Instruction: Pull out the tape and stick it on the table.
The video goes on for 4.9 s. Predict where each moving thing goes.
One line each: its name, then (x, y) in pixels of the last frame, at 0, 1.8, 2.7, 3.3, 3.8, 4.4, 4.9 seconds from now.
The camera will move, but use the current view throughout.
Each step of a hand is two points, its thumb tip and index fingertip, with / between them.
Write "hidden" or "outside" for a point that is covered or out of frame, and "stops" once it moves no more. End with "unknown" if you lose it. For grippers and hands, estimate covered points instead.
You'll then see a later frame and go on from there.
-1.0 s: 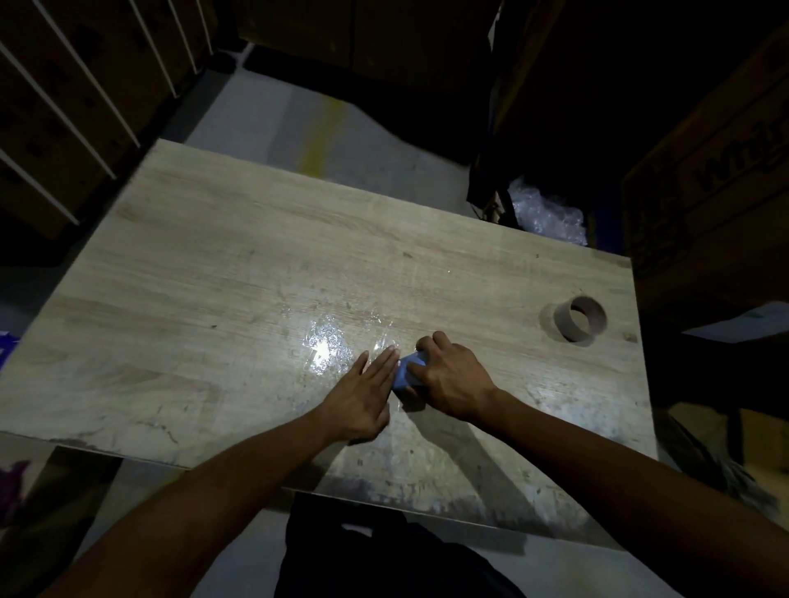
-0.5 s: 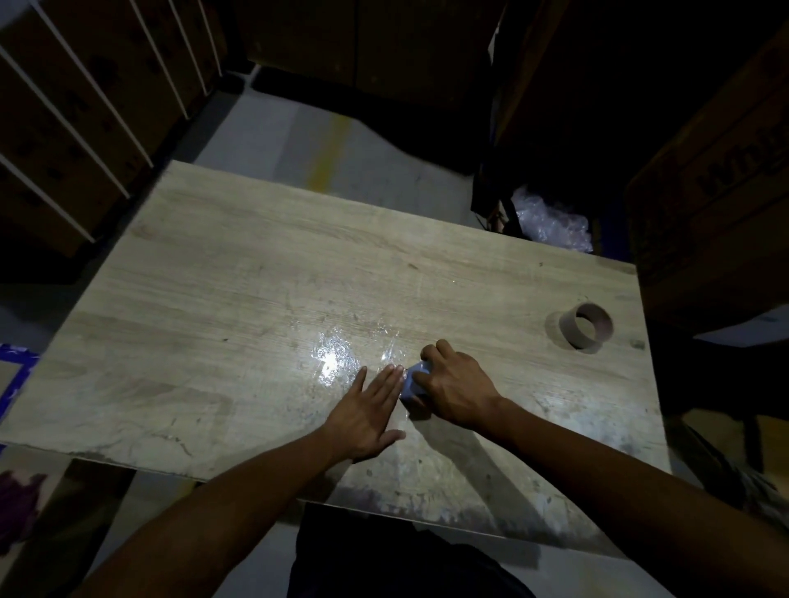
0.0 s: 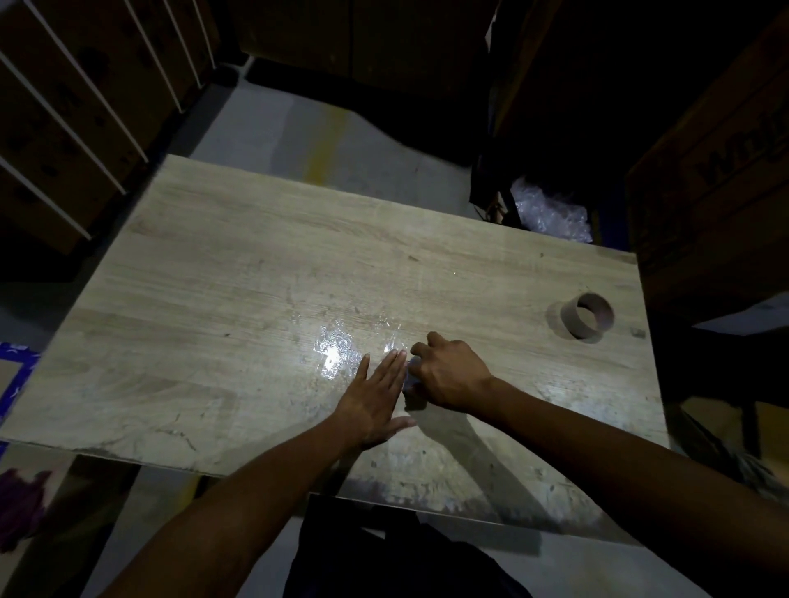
blue tape dispenser with clear tape roll: (418, 375) (478, 399) (440, 364) (434, 371) (439, 373) (434, 368) (434, 364)
left hand: (418, 417)/(403, 363) (418, 416)/(403, 363) (395, 350)/(402, 367) (417, 366)/(413, 368) (422, 361)/(414, 371) (404, 372)/(400, 381) (399, 382)/(391, 380)
right hand: (409, 386)/(418, 370) (441, 398)/(456, 385) (453, 335)/(450, 349) (454, 345)/(446, 349) (458, 355)/(453, 356) (428, 381)/(446, 351) (420, 380)/(450, 354)

